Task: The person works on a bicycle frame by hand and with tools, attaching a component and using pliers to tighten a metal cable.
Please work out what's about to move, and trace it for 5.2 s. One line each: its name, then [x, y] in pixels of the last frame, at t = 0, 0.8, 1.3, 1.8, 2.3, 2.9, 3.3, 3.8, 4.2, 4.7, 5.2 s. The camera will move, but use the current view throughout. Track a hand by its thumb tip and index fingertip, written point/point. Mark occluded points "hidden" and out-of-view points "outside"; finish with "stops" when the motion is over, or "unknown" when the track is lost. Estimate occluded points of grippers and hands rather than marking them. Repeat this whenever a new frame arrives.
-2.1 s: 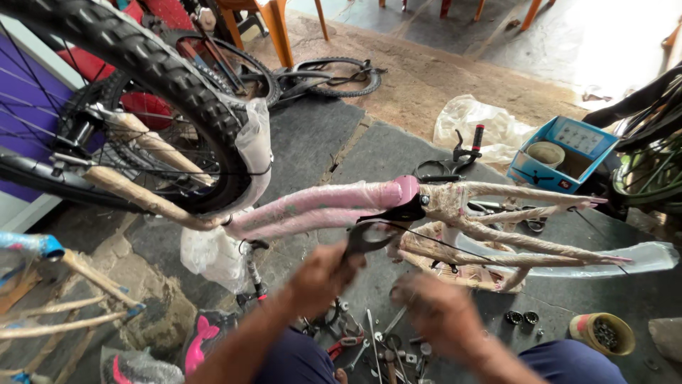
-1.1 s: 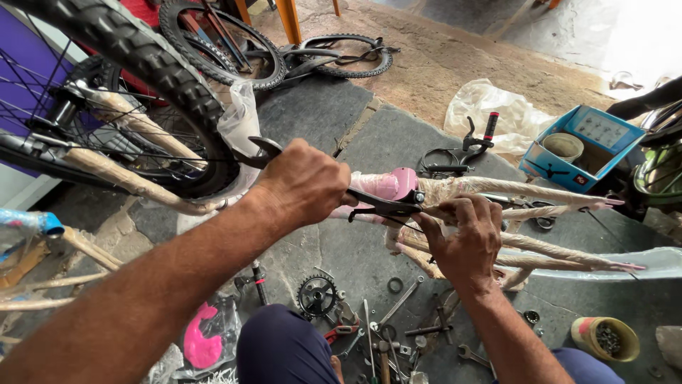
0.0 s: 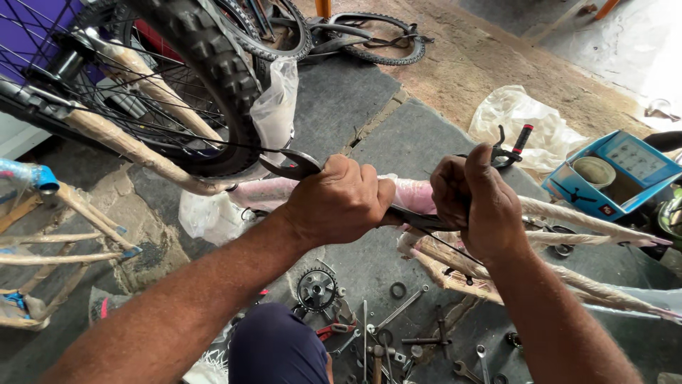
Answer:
pink bicycle frame with front wheel: [389, 194] [389, 194] [389, 194] [375, 196] [376, 197] [372, 196] [370, 192] [372, 189] [364, 193] [357, 177] [368, 178]
large double open-ended wrench: [352, 195] [389, 291] [443, 286] [433, 249] [431, 254] [431, 253] [425, 252] [445, 246] [497, 293] [430, 323] [417, 342]
left hand: [369, 188]/[351, 198] [400, 304]/[390, 303] [420, 284]/[408, 236] [421, 238]/[423, 176] [427, 243]/[424, 180] [429, 241]/[424, 179] [431, 234]/[423, 171] [438, 230]/[424, 170] [431, 213]/[408, 165] [414, 220]/[425, 162] [393, 218]/[408, 178]
right hand: [492, 146]/[445, 200] [460, 290]/[457, 277] [424, 287]/[419, 279] [418, 245]/[410, 253] [417, 249]/[405, 261] [434, 257]/[411, 272] [428, 252]/[405, 266] [437, 250]/[435, 265] [476, 272]/[487, 280] [438, 339]/[443, 326] [471, 279]/[453, 270]

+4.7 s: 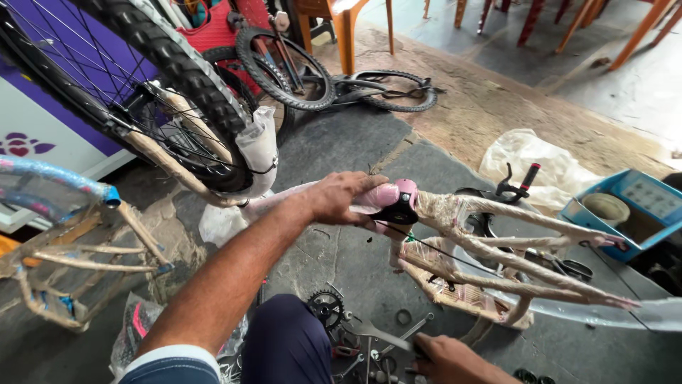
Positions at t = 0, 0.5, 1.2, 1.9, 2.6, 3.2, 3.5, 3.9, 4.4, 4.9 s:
pink bicycle frame with front wheel: [336, 197] [350, 201] [344, 206] [344, 205] [344, 191] stops
large double open-ended wrench: [405, 345] [394, 357] stops
dark steel bottom bracket spindle: hidden hidden hidden [404, 353] [442, 324] [395, 317] [397, 325] [390, 316] [453, 245] [442, 141]
left hand: [374, 232]/[387, 182] [358, 230]/[374, 197] [357, 234]/[372, 191] [355, 235]/[367, 199] [379, 243]/[354, 204] [385, 340]/[384, 321] [379, 346]/[383, 322] [368, 332]/[370, 312] [360, 202]/[363, 198] [367, 180]/[361, 188]
right hand: [417, 365]/[424, 353] [435, 296]/[422, 287] [439, 161]/[384, 170] [436, 158]/[387, 169] [433, 319]/[438, 316] [401, 320]/[406, 307] [426, 329]/[417, 316] [412, 340]/[410, 311] [460, 249]/[474, 212] [451, 129]/[473, 106]

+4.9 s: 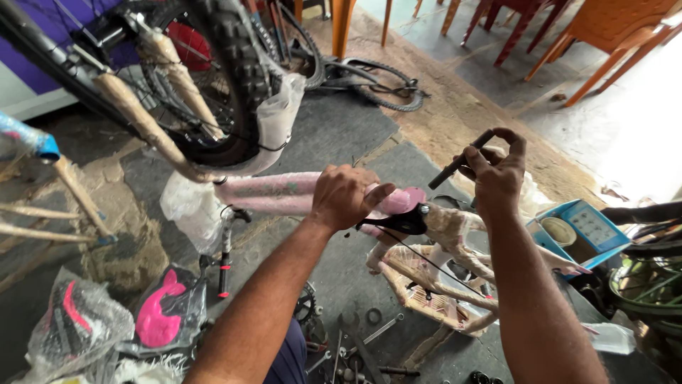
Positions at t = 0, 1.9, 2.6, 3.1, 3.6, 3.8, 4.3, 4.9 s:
pink bicycle frame with front wheel: [341, 194] [348, 193] [310, 189] [334, 205] [337, 212] [337, 248] [329, 299] [332, 312]
dark steel bottom bracket spindle: [461, 160] hidden [410, 222] stops
black threaded bearing cup: hidden hidden hidden hidden [485, 318] [484, 265] [431, 288] [422, 325]
left hand: [393, 189]/[374, 193] [403, 189]/[378, 187] [390, 195]/[359, 196] [403, 192]/[386, 190] [400, 210]/[379, 205] [399, 259]/[379, 243] [391, 333]/[369, 298] [389, 345]/[364, 305]
right hand: [471, 150]/[494, 131] [427, 163]/[427, 178] outside/[467, 380] [472, 376]/[480, 371] [495, 335]/[482, 304] [507, 274]/[497, 260] [444, 287]/[425, 262] [434, 343]/[408, 320]

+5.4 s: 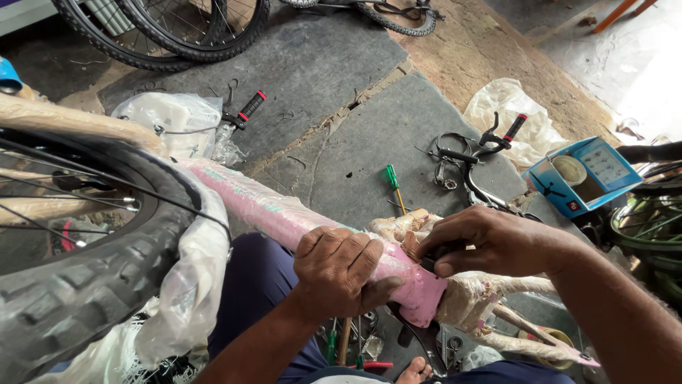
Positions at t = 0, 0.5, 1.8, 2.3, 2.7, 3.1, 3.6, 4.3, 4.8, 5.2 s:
pink bicycle frame with front wheel: [336, 253] [340, 249] [347, 235] [349, 235] [350, 237] [349, 236] [354, 235] [349, 248] [360, 244] [368, 249]
black threaded bearing cup: [435, 257] [437, 261] [443, 249] [445, 252] [444, 255] [443, 250] [447, 242] [442, 248] [440, 250] [445, 254]
left hand: [405, 280]/[376, 241] [406, 281]/[379, 243] [409, 275]/[382, 237] [408, 272]/[383, 236] [408, 272]/[383, 235] [409, 269]/[384, 233] [412, 264]/[386, 229] [408, 273]/[382, 238] [411, 262]/[387, 228] [418, 268]/[392, 232]
right hand: [437, 276]/[416, 257] [441, 282]/[421, 261] [440, 268]/[422, 255] [433, 267]/[426, 252] [449, 274]/[425, 255] [436, 252]/[431, 246] [433, 254]/[438, 253] [434, 259]/[422, 238] [455, 250]/[431, 215] [456, 256]/[440, 225]

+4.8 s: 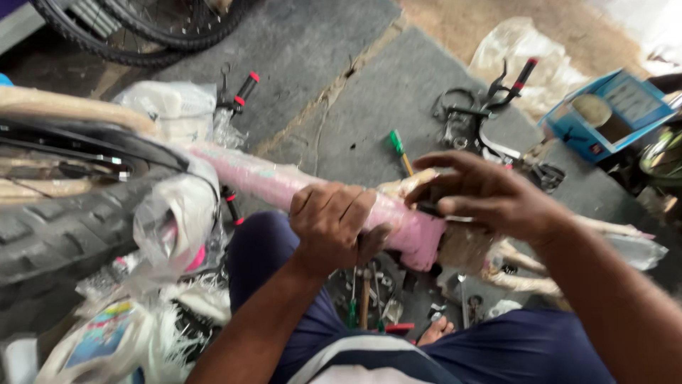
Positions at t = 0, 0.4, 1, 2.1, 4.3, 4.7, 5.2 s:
pink bicycle frame with front wheel: [330, 208] [336, 210] [334, 206] [345, 134] [319, 132] stops
red and black adjustable pliers: hidden hidden hidden hidden [246, 231] [351, 252] [388, 256]
left hand: [394, 221]/[371, 190] [400, 226]/[376, 193] [396, 222]/[372, 191] [400, 131]/[378, 124] [258, 239]/[250, 228] [347, 278]/[359, 252] [362, 282]/[375, 266]
right hand: [444, 205]/[421, 172] [445, 210]/[431, 180] [439, 207]/[429, 173] [456, 197]/[482, 136] [431, 236]/[481, 205] [342, 295]/[342, 259] [403, 282]/[402, 254]

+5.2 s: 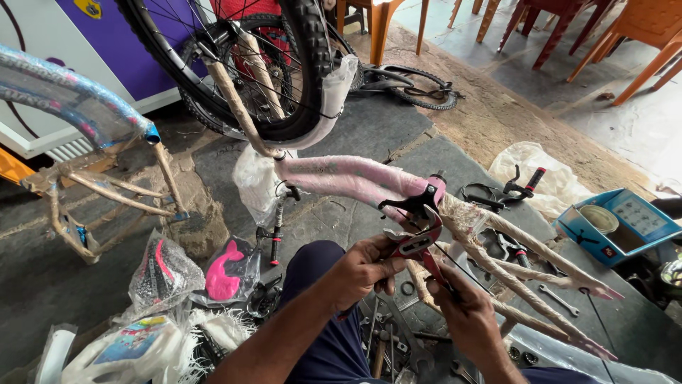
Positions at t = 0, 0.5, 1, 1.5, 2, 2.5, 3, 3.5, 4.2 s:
red and black adjustable pliers: [422, 256] [411, 258] [546, 185] [507, 156] [496, 151] [432, 136] [433, 136] [421, 133] [481, 158]
left hand: [404, 261]/[413, 254] [403, 257]/[416, 248] [503, 173]/[478, 178] [483, 169]/[490, 166] [470, 163]/[471, 165] [438, 151]/[445, 153] [443, 145]/[448, 146] [439, 143]/[444, 139] [463, 171]/[454, 171]
right hand: [432, 286]/[432, 269] [411, 294]/[405, 280] [572, 226]/[536, 228] [567, 113]/[517, 122] [560, 119]/[492, 98] [410, 85]/[399, 100] [411, 92]/[409, 111] [413, 89]/[408, 95] [564, 113]/[497, 92]

